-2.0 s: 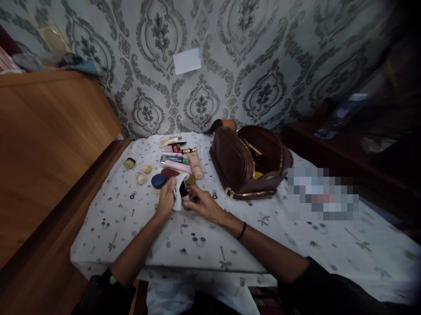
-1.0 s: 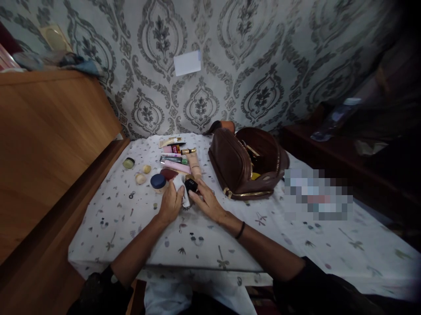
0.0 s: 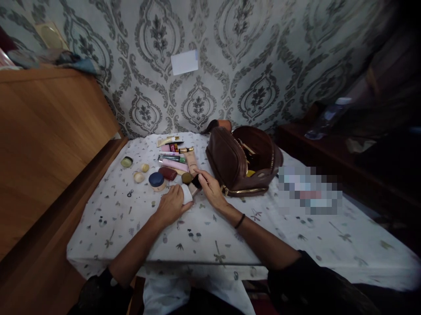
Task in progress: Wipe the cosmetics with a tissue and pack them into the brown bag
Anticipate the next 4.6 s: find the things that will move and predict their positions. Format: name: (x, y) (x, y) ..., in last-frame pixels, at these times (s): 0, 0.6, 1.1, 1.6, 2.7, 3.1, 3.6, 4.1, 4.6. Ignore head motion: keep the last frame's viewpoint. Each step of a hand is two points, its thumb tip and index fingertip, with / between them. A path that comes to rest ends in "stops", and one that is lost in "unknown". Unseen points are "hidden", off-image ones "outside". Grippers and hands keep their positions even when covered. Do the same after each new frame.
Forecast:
white tissue: (186, 194) (179, 191) (181, 202) (182, 196) (177, 206) (182, 192) (177, 205) (178, 209) (174, 214)
beige foundation bottle with black cap: (194, 186) (192, 184) (191, 188) (191, 184) (184, 190) (187, 187) (184, 189) (186, 192) (189, 195)
left hand: (191, 202)/(184, 194) (180, 183)/(182, 187) (184, 184)/(190, 202) (182, 186)/(183, 187) (171, 213)/(179, 207) (179, 184)/(187, 179) (168, 209)/(179, 208) (173, 200)/(185, 196) (171, 202)/(180, 202)
right hand: (199, 176)/(192, 170) (193, 179)/(192, 169) (191, 181)/(188, 171) (189, 185)/(188, 174) (187, 189)/(185, 176) (188, 188)/(183, 175) (188, 188)/(184, 176) (191, 189)/(186, 177) (187, 188)/(190, 180)

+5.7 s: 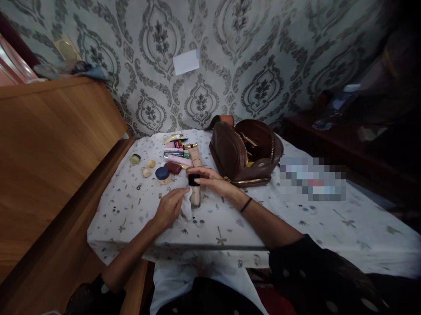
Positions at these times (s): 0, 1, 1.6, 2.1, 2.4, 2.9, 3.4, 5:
white tissue: (186, 205) (191, 198) (187, 196) (201, 198) (204, 203) (205, 207) (205, 208) (185, 181)
beige foundation bottle with black cap: (195, 190) (197, 181) (211, 177) (268, 131) (266, 141) hidden hidden hidden
left hand: (182, 196)/(192, 190) (192, 199)/(192, 188) (193, 188)/(187, 194) (204, 196)/(204, 193) (207, 198)/(204, 200) (205, 200)/(205, 196) (205, 200)/(205, 196) (185, 179)/(189, 176)
right hand: (194, 181)/(188, 172) (195, 183)/(193, 166) (207, 187)/(204, 168) (265, 134)/(261, 125) (262, 147)/(262, 142) (265, 150)/(259, 146) (264, 143)/(260, 144) (194, 169)/(197, 176)

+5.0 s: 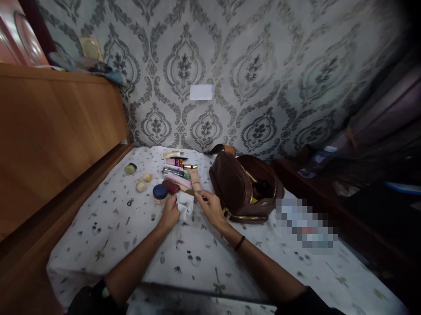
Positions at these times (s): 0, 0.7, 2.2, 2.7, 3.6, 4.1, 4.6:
white tissue: (185, 205) (165, 191) (179, 212) (183, 206) (195, 207) (191, 206) (187, 228)
dark red bottle with white cap: (171, 186) (169, 183) (186, 205) (189, 209) (191, 213) (193, 215) hidden
round powder jar with navy lid: (160, 192) (150, 184) stops
left hand: (185, 203)/(190, 199) (161, 193)/(163, 186) (175, 190)/(179, 190) (182, 200)/(187, 194) (193, 212)/(194, 190) (181, 209)/(196, 198) (180, 236)/(190, 219)
right hand: (196, 193)/(198, 201) (171, 190)/(170, 184) (180, 212)/(181, 193) (191, 200)/(186, 191) (191, 200)/(184, 192) (197, 194)/(188, 197) unknown

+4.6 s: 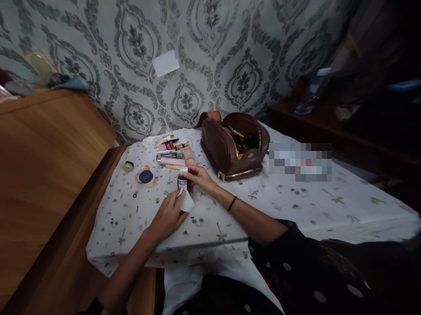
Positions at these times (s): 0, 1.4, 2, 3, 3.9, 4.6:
white tissue: (186, 200) (178, 184) (172, 181) (188, 175) (188, 198) (177, 190)
dark red bottle with white cap: hidden (187, 187) (187, 185) (198, 184) (195, 184) (188, 177)
left hand: (183, 209)/(187, 192) (170, 194)/(181, 183) (168, 192)/(176, 181) (183, 181)/(190, 174) (180, 201)/(193, 195) (174, 182)/(176, 180)

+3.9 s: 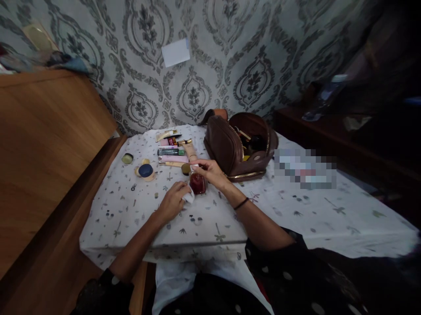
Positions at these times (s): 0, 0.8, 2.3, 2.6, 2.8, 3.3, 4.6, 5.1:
white tissue: (188, 195) (177, 186) (172, 179) (186, 176) (182, 174) hidden hidden hidden
dark red bottle with white cap: (197, 182) (190, 174) (182, 179) (191, 177) (198, 175) (259, 124) (258, 138) hidden
left hand: (180, 197)/(193, 193) (176, 178)/(177, 176) (176, 179)/(177, 176) (188, 180)/(191, 175) (187, 168)/(185, 179) (267, 173)/(259, 154) unknown
right hand: (190, 167)/(188, 164) (197, 159)/(193, 154) (181, 183)/(185, 177) (183, 184)/(186, 179) (196, 174)/(200, 171) (254, 115)/(268, 116) (253, 135)/(261, 131) (249, 139)/(250, 134)

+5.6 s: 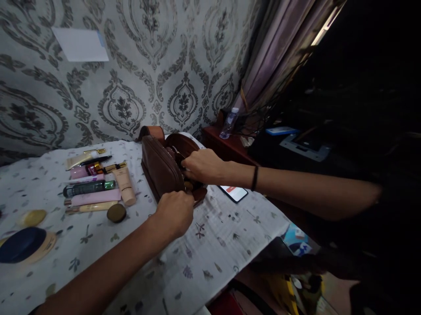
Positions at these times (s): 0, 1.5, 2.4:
right hand: (187, 170)/(188, 169) (207, 177)/(207, 179) (203, 184)/(197, 176)

